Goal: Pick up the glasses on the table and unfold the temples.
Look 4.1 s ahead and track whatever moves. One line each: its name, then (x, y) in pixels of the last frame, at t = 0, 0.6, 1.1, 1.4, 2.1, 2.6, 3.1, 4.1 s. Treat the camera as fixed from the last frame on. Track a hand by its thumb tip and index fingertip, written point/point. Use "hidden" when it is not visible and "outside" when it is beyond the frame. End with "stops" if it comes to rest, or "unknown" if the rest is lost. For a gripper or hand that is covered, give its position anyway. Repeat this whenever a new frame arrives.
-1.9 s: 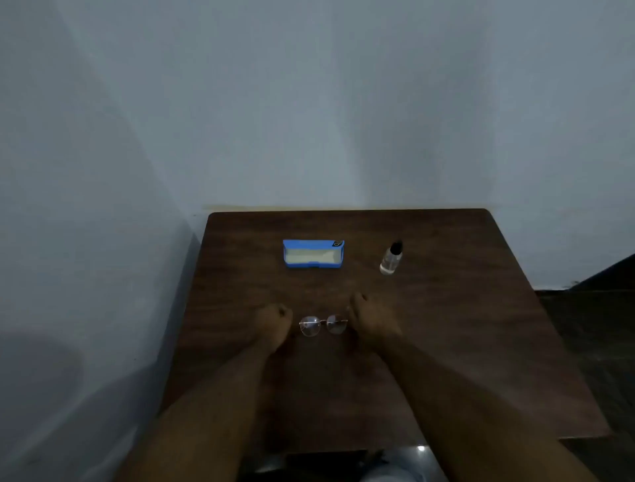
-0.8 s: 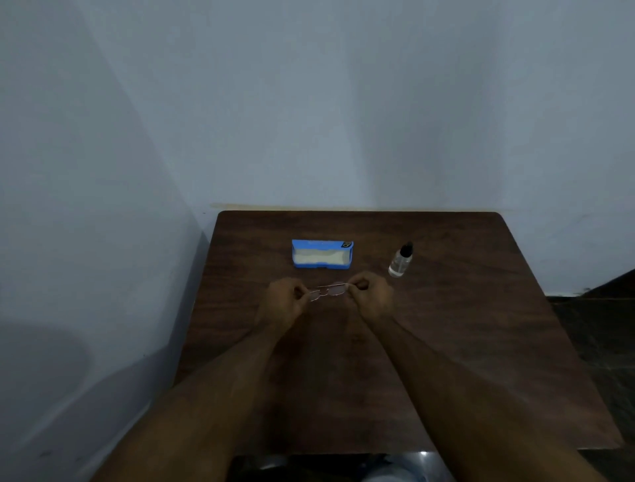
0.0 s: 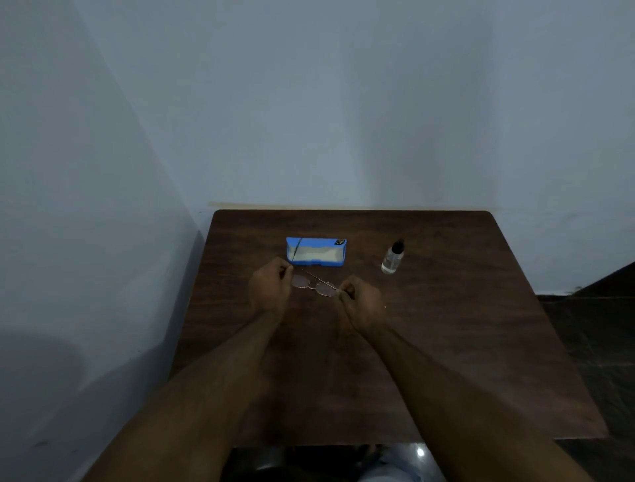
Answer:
thin red-framed glasses: (314, 284) (316, 276) (316, 266) (321, 265) (325, 265) (326, 265) (342, 262) (354, 244)
left hand: (289, 269)/(290, 269) (291, 261)/(288, 257) (291, 253)/(287, 248) (297, 255)/(293, 248) (296, 263)/(295, 257) (299, 263)/(295, 261) (315, 261)/(312, 256) (323, 252)/(318, 245)
right hand: (341, 294)/(340, 293) (341, 281)/(343, 285) (340, 266)/(340, 268) (345, 262)/(345, 265) (357, 256)/(356, 260) (359, 258)/(356, 264) (376, 259)/(372, 261) (385, 263)/(398, 248)

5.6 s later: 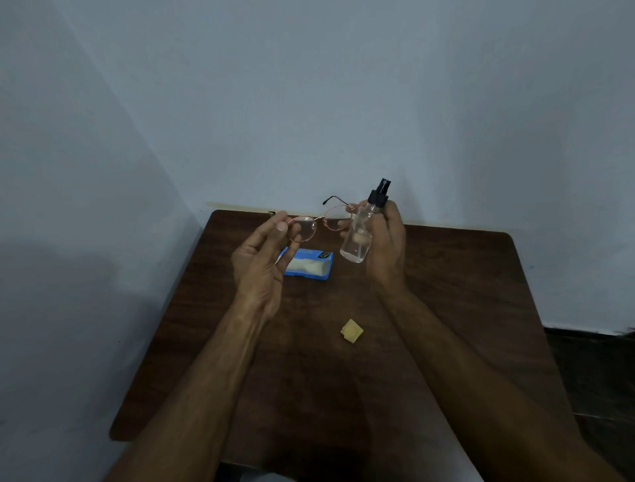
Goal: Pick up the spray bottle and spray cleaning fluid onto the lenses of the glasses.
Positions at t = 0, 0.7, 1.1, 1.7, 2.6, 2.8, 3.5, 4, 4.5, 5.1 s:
thin red-framed glasses: (320, 223) (318, 191) (295, 188) (226, 180) (216, 187) (216, 186) (221, 190) (221, 187) (235, 191) (255, 198)
clear spray bottle with black nozzle: (362, 226) (343, 225) (297, 228) (209, 232) (234, 211) (243, 217) (232, 220) (244, 222) (195, 222) (260, 229)
left hand: (285, 227)/(285, 216) (274, 200)/(277, 193) (248, 195)/(251, 186) (176, 191)/(180, 183) (165, 193)/(176, 185) (164, 193)/(174, 185) (170, 196)/(180, 188) (168, 193)/(180, 185) (188, 199)/(202, 193) (209, 203)/(219, 195)
right hand: (369, 217)/(360, 209) (329, 238)/(352, 171) (298, 240)/(294, 184) (235, 241)/(216, 180) (247, 214)/(264, 150) (258, 221)/(263, 166) (254, 225)/(248, 173) (266, 224)/(264, 179) (225, 226)/(219, 177) (281, 234)/(279, 195)

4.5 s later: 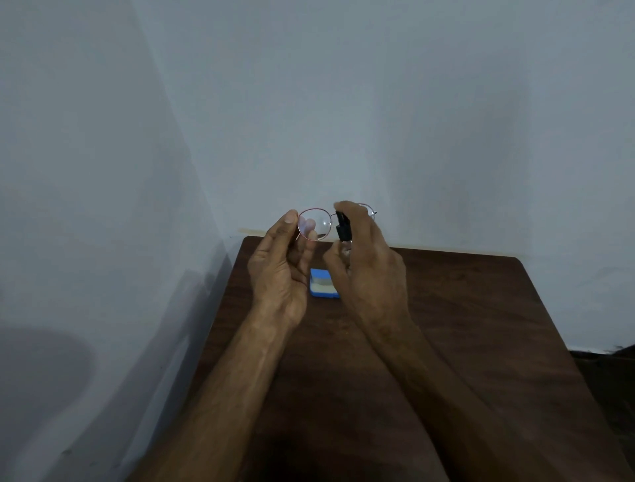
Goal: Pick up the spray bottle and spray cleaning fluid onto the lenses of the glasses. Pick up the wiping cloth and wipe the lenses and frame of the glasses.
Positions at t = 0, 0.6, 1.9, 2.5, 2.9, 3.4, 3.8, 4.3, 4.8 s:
thin red-framed glasses: (333, 217) (349, 223) (363, 275) (370, 279) (369, 280) (352, 262) (360, 253) (359, 245) (364, 259)
clear spray bottle with black nozzle: (345, 240) (385, 246) (431, 314) (428, 325) stops
small yellow wiping cloth: (393, 351) (393, 351) (393, 351) (393, 351) (395, 348) (401, 282) (341, 250) (338, 268) (343, 266)
left hand: (297, 223)/(299, 218) (310, 227)/(314, 220) (328, 275)/(330, 267) (335, 278)/(339, 271) (333, 280)/(339, 273) (319, 269)/(322, 261) (330, 258)/(335, 254) (326, 257)/(329, 250) (329, 265)/(331, 261)
right hand: (336, 246)/(343, 205) (372, 253)/(379, 220) (413, 314)/(425, 308) (410, 354)/(434, 345) (397, 350)/(399, 353) (403, 283)/(413, 281) (343, 258)/(353, 240) (351, 260)/(350, 250) (347, 274)/(349, 259)

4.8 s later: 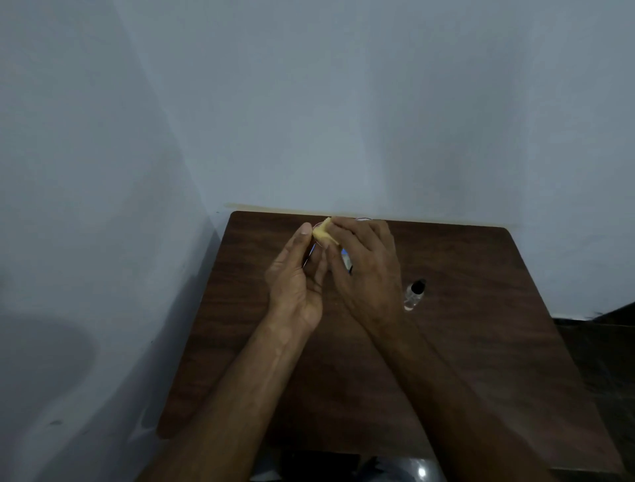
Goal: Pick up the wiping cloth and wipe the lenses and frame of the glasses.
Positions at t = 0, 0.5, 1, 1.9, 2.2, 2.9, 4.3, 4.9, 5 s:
thin red-framed glasses: (347, 226) (346, 228) (343, 224) (337, 216) (340, 216) (334, 216) (333, 191) (330, 203) (328, 203)
small yellow wiping cloth: (324, 232) (330, 227) (316, 220) (329, 211) (327, 210) (332, 207) (346, 189) (346, 195) (346, 195)
left hand: (311, 232)/(315, 229) (312, 233)/(316, 229) (307, 224)/(312, 219) (304, 217)/(309, 213) (305, 220)/(310, 214) (297, 220)/(302, 213) (311, 191)/(315, 181) (330, 202)/(323, 190) (329, 203)/(324, 191)
right hand: (329, 239)/(332, 225) (339, 239)/(339, 224) (326, 225)/(326, 212) (338, 220)/(337, 216) (335, 212)/(333, 211) (340, 212)/(340, 211) (352, 177)/(354, 174) (357, 180)/(357, 179) (356, 180)/(358, 178)

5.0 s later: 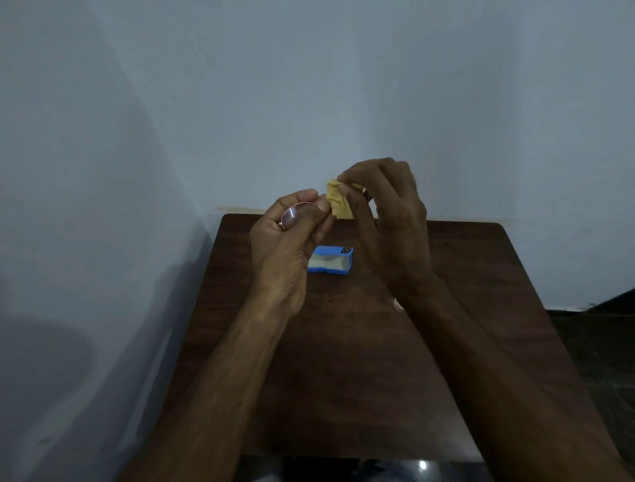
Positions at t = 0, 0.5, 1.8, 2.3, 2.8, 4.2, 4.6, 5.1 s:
thin red-framed glasses: (320, 208) (316, 213) (309, 213) (306, 213) (305, 215) (314, 213) (321, 211) (325, 211)
small yellow wiping cloth: (338, 200) (334, 203) (318, 221) (315, 218) (316, 212) (347, 208) (347, 192) (344, 205)
left hand: (321, 208)/(316, 196) (315, 209)/(306, 202) (307, 208)/(298, 200) (305, 208)/(296, 200) (307, 213)/(298, 206) (314, 208)/(302, 199) (319, 207)/(310, 198) (322, 204)/(316, 197)
right hand: (348, 185)/(350, 182) (343, 198)/(347, 188) (328, 217)/(330, 205) (329, 213)/(329, 204) (327, 208)/(328, 204) (344, 210)/(350, 178) (347, 192)/(351, 174) (349, 210)/(350, 186)

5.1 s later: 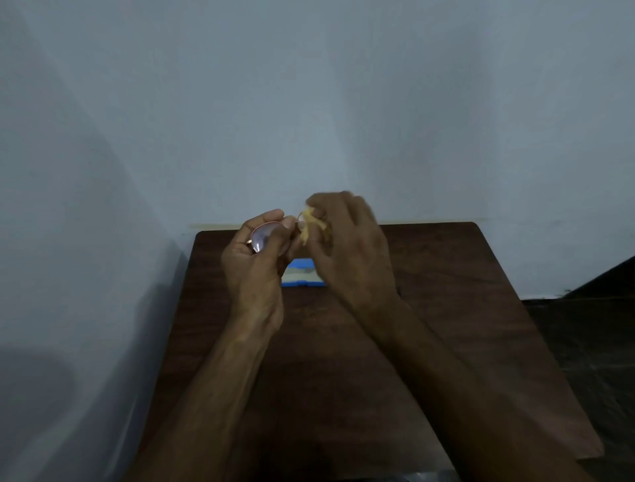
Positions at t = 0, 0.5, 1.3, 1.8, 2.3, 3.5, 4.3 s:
thin red-framed glasses: (292, 230) (298, 220) (301, 207) (300, 198) (282, 211) (292, 204) (301, 206)
small yellow wiping cloth: (312, 223) (296, 226) (273, 232) (266, 223) (277, 212) (265, 240) (335, 193)
left hand: (288, 223)/(282, 216) (265, 223)/(287, 208) (265, 226)/(285, 218) (259, 222)/(281, 212) (255, 218)/(277, 202) (235, 213)/(288, 210) (272, 215)/(286, 203)
right hand: (317, 227)/(316, 203) (301, 233)/(298, 219) (273, 237)/(272, 212) (269, 228)/(269, 200) (279, 218)/(284, 186) (261, 243)/(260, 202) (344, 182)/(342, 174)

